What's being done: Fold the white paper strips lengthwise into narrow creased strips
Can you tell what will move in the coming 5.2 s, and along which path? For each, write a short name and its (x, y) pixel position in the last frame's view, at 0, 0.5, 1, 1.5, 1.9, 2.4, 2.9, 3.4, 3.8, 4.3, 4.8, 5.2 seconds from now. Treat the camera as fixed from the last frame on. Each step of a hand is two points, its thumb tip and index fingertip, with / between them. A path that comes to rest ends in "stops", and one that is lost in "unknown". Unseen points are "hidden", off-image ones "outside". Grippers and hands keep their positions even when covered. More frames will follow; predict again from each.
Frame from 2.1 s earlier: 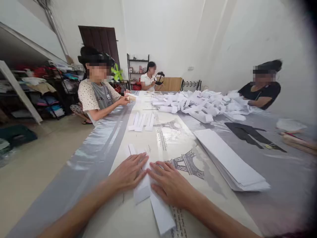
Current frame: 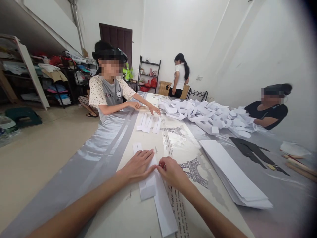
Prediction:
white paper strip: (160, 195) (174, 184) (163, 164) (167, 162) (160, 167) (160, 161) (172, 168) (167, 177) (167, 183) stops
folded white paper strip with end tab: (142, 171) (142, 173) (132, 189) stops
left hand: (156, 166)/(157, 154) (153, 158)/(153, 155) (144, 156)/(141, 161) (147, 159)/(140, 165) (142, 161)/(135, 167) (139, 159)/(133, 165) (157, 164)/(156, 168) (151, 166)/(151, 159) (154, 169)/(151, 160) (155, 169)/(150, 157) (154, 169)/(150, 164) (155, 169)/(150, 160)
right hand: (159, 166)/(160, 168) (161, 170)/(163, 168) (183, 161)/(186, 168) (191, 144)/(186, 145) (188, 156)/(186, 162) (194, 145)/(188, 145) (169, 158)/(168, 148) (166, 167)/(157, 160) (163, 166)/(160, 162) (161, 165)/(160, 163) (155, 169)/(149, 165) (161, 165)/(157, 157)

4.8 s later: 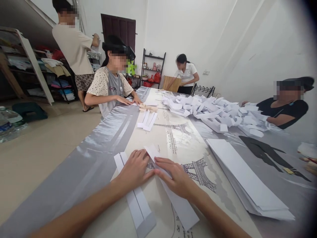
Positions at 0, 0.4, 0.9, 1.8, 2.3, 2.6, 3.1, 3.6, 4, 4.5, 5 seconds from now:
left hand: (156, 168)/(151, 163) (157, 169)/(151, 158) (157, 169)/(150, 158) (153, 167)/(149, 158) (154, 169)/(155, 153) (155, 169)/(154, 153) (154, 161)/(154, 156) (158, 164)/(154, 157) (158, 164)/(154, 157) (165, 171)/(156, 154) (156, 158)/(152, 153)
right hand: (157, 170)/(151, 164) (163, 165)/(159, 156) (161, 169)/(157, 162) (152, 174)/(148, 159) (152, 175)/(148, 158) (153, 175)/(148, 157) (164, 186)/(155, 170) (171, 199)/(159, 179) (189, 229)/(176, 206) (182, 227)/(176, 219) (164, 188)/(160, 184)

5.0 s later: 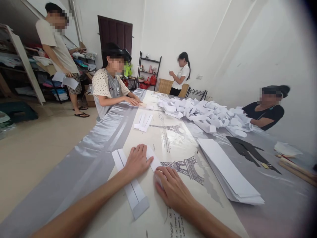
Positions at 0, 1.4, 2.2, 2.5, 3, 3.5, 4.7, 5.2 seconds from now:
white paper strip: (160, 175) (162, 141) (162, 178) (163, 179) (160, 181) (160, 181) (161, 183) (158, 181)
left hand: (151, 156)/(148, 152) (153, 154)/(152, 162) (149, 163)/(150, 158) (151, 165)/(150, 159) (151, 164)/(148, 157) (146, 158)/(148, 152) (149, 161)/(151, 152) (151, 160)/(150, 150)
right hand: (159, 182)/(155, 179) (177, 144)/(181, 132) (161, 167)/(158, 169) (157, 167)/(154, 167) (151, 164)/(146, 153) (151, 168)/(145, 155) (152, 168)/(146, 155) (156, 183)/(151, 167)

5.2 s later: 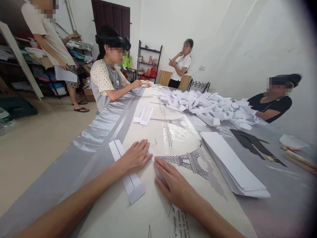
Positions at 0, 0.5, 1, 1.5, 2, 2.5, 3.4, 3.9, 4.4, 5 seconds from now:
white paper strip: (160, 176) (162, 175) (163, 176) (161, 175) (161, 175) (161, 175) (159, 172) (161, 173) (158, 171) (156, 159)
left hand: (153, 154)/(152, 145) (159, 155)/(152, 144) (158, 155)/(152, 144) (159, 156)/(152, 144) (159, 157)/(153, 145) (158, 157)/(152, 145) (155, 153)/(151, 142) (149, 141)/(148, 140) (158, 169)/(160, 174) (150, 158)/(149, 163)
right hand: (159, 178)/(153, 162) (169, 197)/(159, 177) (173, 199)/(169, 177) (177, 204)/(163, 185) (182, 205)/(166, 186) (168, 199)/(165, 194) (169, 183)/(159, 172) (177, 214)/(173, 202) (171, 189)/(167, 188) (163, 164)/(167, 168)

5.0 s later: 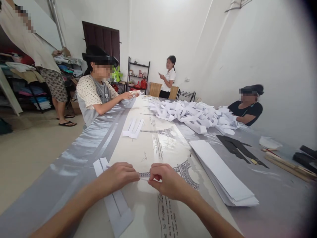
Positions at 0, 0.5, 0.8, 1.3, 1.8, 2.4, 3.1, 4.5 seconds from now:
white paper strip: (145, 178) (145, 173) (146, 171) (145, 144) (142, 168) (131, 182) (134, 190) (134, 181)
folded white paper strip with end tab: (112, 195) (112, 195) (112, 195) (112, 195) (112, 195) (112, 195) (119, 189) (119, 186)
left hand: (139, 177)/(138, 183) (127, 171)/(130, 172) (130, 170)/(139, 165) (141, 165)/(139, 161) (145, 169)/(137, 168) (119, 149)/(117, 149) (131, 168)/(131, 159) (132, 168)/(132, 158)
right hand: (153, 182)/(157, 187) (165, 172)/(168, 180) (164, 169)/(163, 173) (146, 177)/(142, 163) (143, 177)/(151, 179) (138, 195)/(136, 174) (140, 232)/(131, 200) (135, 216)/(131, 222)

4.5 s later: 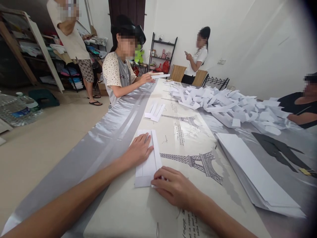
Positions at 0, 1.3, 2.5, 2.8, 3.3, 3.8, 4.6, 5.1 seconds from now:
white paper strip: (155, 157) (154, 158) (160, 152) (161, 151) (161, 151) (160, 151) (162, 149) (164, 147)
left hand: (152, 146)/(152, 138) (152, 147)/(152, 138) (161, 171)/(157, 170) (160, 170)/(162, 167) (163, 171)/(163, 170) (164, 175)/(161, 170) (162, 172)/(166, 175) (165, 180)/(167, 174)
right hand: (157, 185)/(152, 189) (155, 184)/(156, 183) (169, 171)/(171, 178) (172, 172)/(173, 177) (171, 171)/(174, 180) (172, 172)/(173, 179) (174, 166)/(175, 175) (173, 184)/(166, 169)

